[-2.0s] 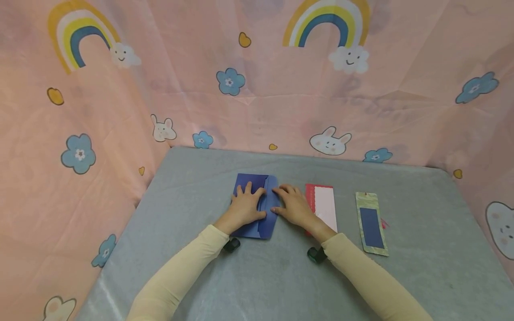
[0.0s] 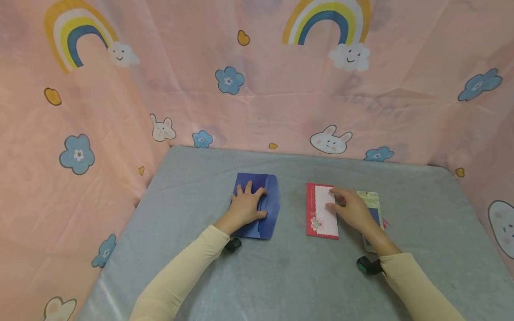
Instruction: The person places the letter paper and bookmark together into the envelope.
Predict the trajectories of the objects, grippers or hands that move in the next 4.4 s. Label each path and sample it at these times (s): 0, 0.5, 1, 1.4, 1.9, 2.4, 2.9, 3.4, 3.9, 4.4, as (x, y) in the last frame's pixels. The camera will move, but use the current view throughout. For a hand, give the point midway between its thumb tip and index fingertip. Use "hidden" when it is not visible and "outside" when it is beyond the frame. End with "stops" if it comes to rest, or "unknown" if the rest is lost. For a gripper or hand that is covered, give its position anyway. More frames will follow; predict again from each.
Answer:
red and white letter paper: (321, 210) (321, 210) (321, 211) (321, 211) (322, 212) (322, 211) (319, 208) (317, 205) (313, 204) (307, 203)
right hand: (335, 198) (334, 201) (334, 201) (333, 202) (334, 202) (335, 202) (334, 199) (332, 195) (329, 195) (323, 194)

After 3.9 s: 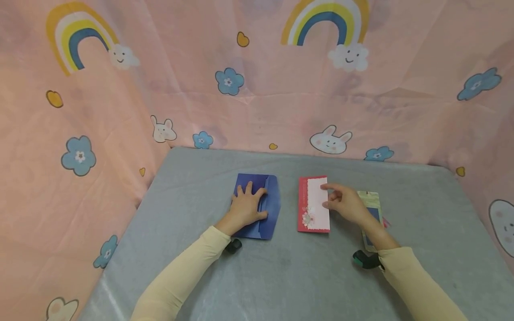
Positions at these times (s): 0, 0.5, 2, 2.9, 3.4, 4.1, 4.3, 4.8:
red and white letter paper: (313, 204) (308, 203) (288, 204) (283, 204) (281, 204) (276, 203) stops
right hand: (329, 195) (323, 194) (302, 194) (299, 194) (296, 194) (291, 193) (290, 193) (286, 193)

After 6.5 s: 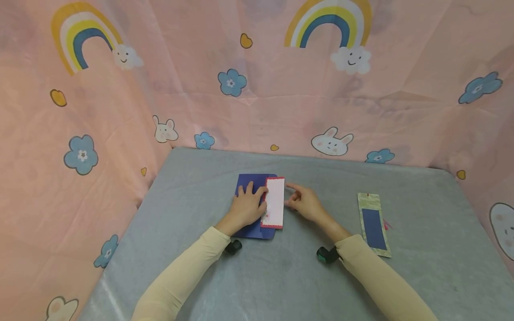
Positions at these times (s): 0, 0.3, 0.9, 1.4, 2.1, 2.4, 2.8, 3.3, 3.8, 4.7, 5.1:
right hand: (293, 193) (292, 193) (291, 194) (287, 194) (286, 193) (285, 193) (284, 193) (282, 192) stops

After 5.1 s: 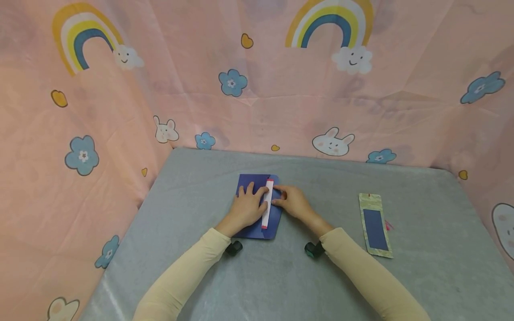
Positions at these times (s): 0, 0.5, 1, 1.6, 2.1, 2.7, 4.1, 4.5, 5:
right hand: (279, 193) (279, 193) (279, 193) (276, 192) (275, 192) (274, 192) (284, 188) (298, 192) (322, 197)

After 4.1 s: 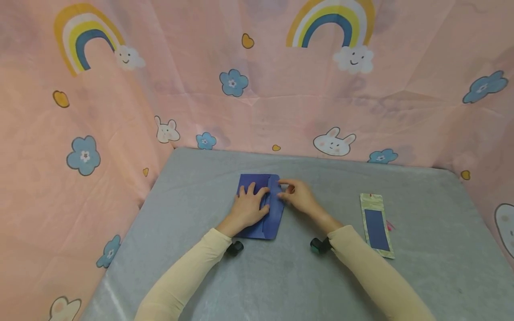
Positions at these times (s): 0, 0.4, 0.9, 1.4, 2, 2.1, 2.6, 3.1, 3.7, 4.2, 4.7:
right hand: (285, 188) (299, 192) (323, 197) (347, 198) (375, 201) (375, 203) (373, 211) (373, 211) (377, 207) stops

